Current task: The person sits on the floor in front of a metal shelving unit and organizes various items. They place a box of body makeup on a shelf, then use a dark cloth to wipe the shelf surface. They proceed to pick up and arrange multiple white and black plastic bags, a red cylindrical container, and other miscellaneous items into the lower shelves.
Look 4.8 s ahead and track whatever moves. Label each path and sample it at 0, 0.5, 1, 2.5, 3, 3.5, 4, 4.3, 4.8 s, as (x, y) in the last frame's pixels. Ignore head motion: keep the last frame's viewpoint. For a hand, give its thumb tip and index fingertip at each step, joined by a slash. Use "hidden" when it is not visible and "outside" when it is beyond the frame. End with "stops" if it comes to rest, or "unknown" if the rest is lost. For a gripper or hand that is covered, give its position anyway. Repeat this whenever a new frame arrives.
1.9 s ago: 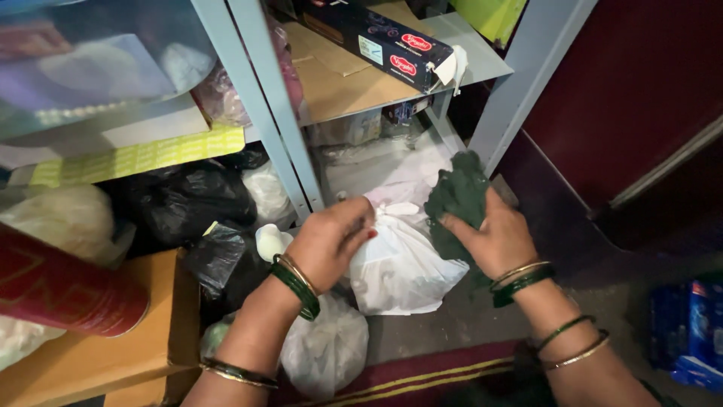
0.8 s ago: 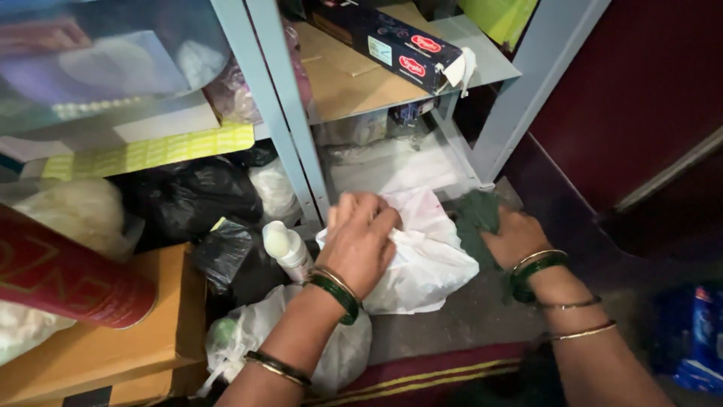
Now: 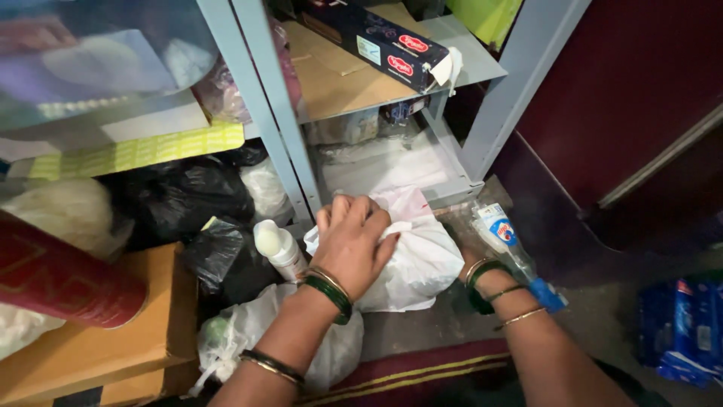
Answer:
large white plastic bag with boxy contents: (407, 254) (403, 249) (398, 264) (439, 130) (429, 137) (424, 137) (416, 141) (418, 139) (417, 145)
dark green cloth: (451, 209) (445, 212) (460, 292) (442, 193) (445, 184) (454, 185) (468, 203) (466, 203) (443, 206)
left hand: (395, 239)/(388, 224) (403, 244)/(395, 236) (378, 228)/(379, 217) (429, 105)/(416, 100) (399, 131)/(387, 141) (405, 159)/(369, 145) (415, 163)/(453, 152) (434, 187)/(442, 174) (339, 298)/(361, 250)
right hand: (436, 250)/(445, 225) (445, 213)/(451, 199) (457, 266)/(458, 263) (456, 190)/(444, 179) (454, 182)/(446, 171) (465, 180)/(458, 170) (479, 195)/(471, 193) (479, 194)/(468, 191) (455, 197)/(444, 188)

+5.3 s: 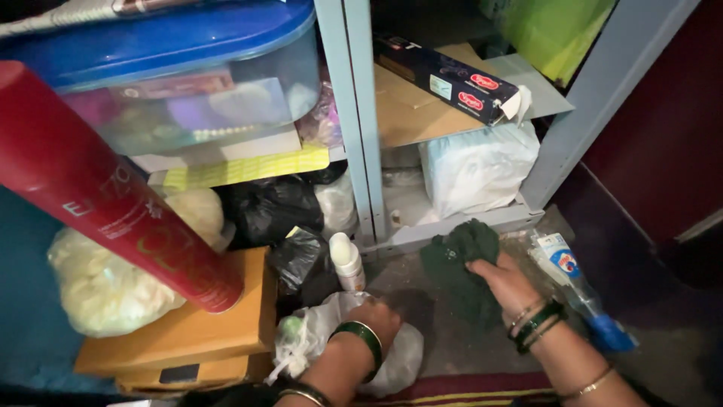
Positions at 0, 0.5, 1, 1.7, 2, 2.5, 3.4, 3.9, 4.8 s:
dark green cloth: (461, 268) (490, 258) (437, 281) (462, 275) (493, 282) (456, 284) (481, 251) (517, 234) (517, 234)
small knotted translucent white bag: (390, 353) (433, 293) (409, 303) (426, 309) (420, 306) (454, 304) stops
white plastic bottle: (347, 263) (347, 263) (347, 263) (347, 263) (347, 263) (347, 263) (397, 259) (435, 247) hidden
left hand: (388, 330)/(397, 315) (406, 315)/(414, 269) (404, 335)/(420, 289) (411, 353)/(429, 302) (398, 315)/(407, 296) (406, 293)/(425, 285) (411, 253)/(398, 221) (431, 278)/(423, 219) (407, 250)/(390, 207)
right hand: (471, 265)/(460, 249) (499, 253)/(513, 220) (453, 315)/(439, 278) (475, 288)/(461, 255) (506, 285)/(498, 255) (474, 297)/(457, 267) (478, 268)/(476, 229) (429, 258)/(436, 239) (384, 159)/(383, 144)

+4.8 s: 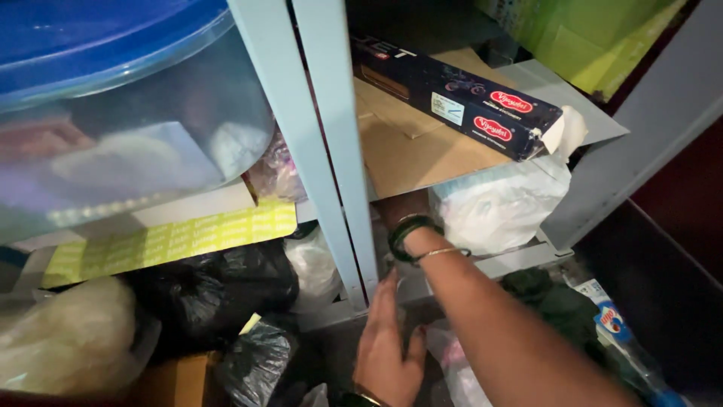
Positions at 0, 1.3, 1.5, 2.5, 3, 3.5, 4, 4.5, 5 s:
left hand: (417, 331)/(390, 272) (435, 345)/(430, 286) (433, 341)/(423, 280) (410, 317)/(405, 278) (409, 321)/(403, 279) (421, 211)/(399, 201) (425, 126)/(409, 121) (420, 131)/(406, 126) (404, 159)/(394, 155)
right hand: (375, 193)/(373, 174) (372, 171)/(374, 155) (364, 158)/(367, 142) (376, 195)/(377, 188) (388, 206)/(379, 196) (399, 210)/(392, 202) (510, 244)/(485, 210) (512, 232)/(490, 210) (514, 229)/(493, 208)

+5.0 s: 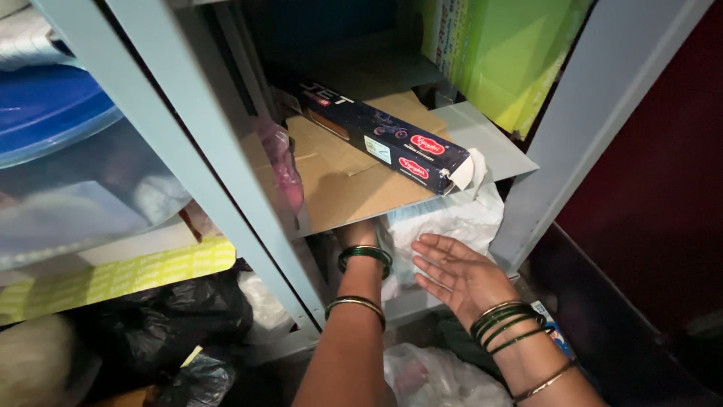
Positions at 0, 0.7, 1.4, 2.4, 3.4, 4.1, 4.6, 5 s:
small black plastic bag with yellow tag: (206, 378) (206, 378) (326, 384) (353, 335) (360, 329) stops
left hand: (357, 195)/(350, 191) (380, 379)/(362, 327) outside/(328, 358) (383, 395)/(379, 334) (382, 384)/(380, 321) stops
right hand: (441, 260)/(424, 240) (457, 286)/(433, 263) (465, 336)/(441, 311) (405, 311)/(399, 272) (299, 188)/(302, 164) (306, 188)/(307, 161) (338, 232)/(339, 211) (345, 240)/(348, 226)

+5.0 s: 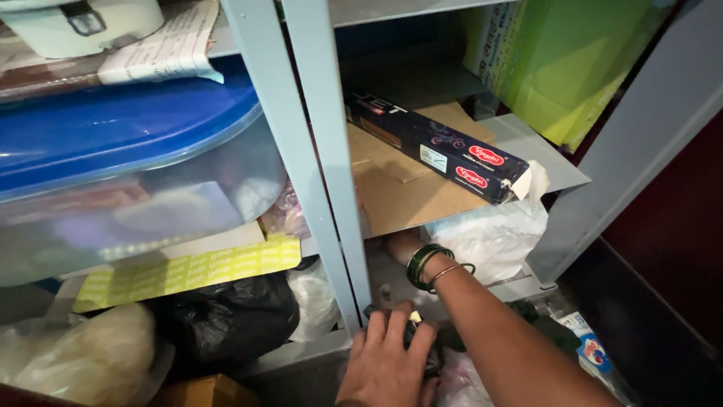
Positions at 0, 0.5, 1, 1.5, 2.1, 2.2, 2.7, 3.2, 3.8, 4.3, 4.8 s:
small black plastic bag with yellow tag: (407, 335) (409, 337) (409, 336) (405, 336) (410, 335) (410, 333) (422, 344) (434, 356) hidden hidden hidden
left hand: (430, 388)/(429, 326) (432, 388)/(431, 326) (434, 392)/(432, 325) (431, 389)/(429, 326) (432, 386)/(430, 321) (432, 385)/(429, 323) (432, 301)/(403, 252) (413, 214)/(387, 196) (414, 186)/(392, 166) (413, 184)/(392, 165) (401, 180)/(381, 162)
right hand: (378, 246)/(380, 232) (353, 198)/(360, 167) (357, 223)/(366, 186) (370, 247)/(368, 224) (365, 213)/(369, 189) (354, 203)/(356, 171) (404, 258)/(409, 254) (461, 301)/(441, 255) (466, 296)/(444, 273) (462, 295)/(442, 276) (459, 294)/(440, 280)

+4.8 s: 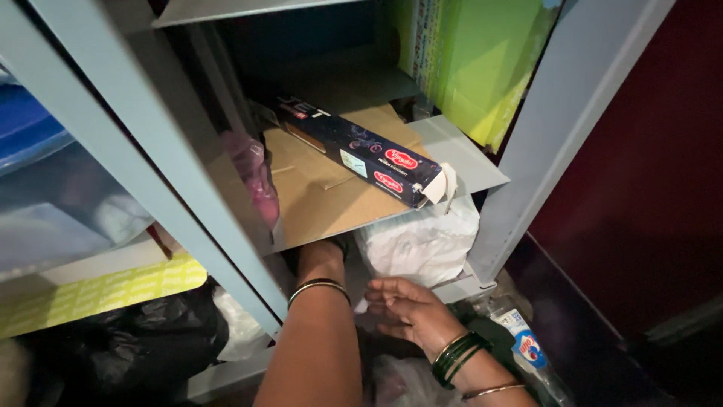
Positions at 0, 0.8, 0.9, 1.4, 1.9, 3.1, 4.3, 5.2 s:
dark green cloth: (486, 335) (486, 335) (486, 335) (486, 335) (486, 335) (486, 335) (486, 335) (424, 339)
right hand: (390, 301)/(373, 287) (392, 300)/(376, 290) (393, 298)/(376, 286) (389, 298)/(374, 286) (390, 295)/(374, 284) (405, 259)/(388, 234) (410, 251)/(401, 218) (440, 342)/(419, 322)

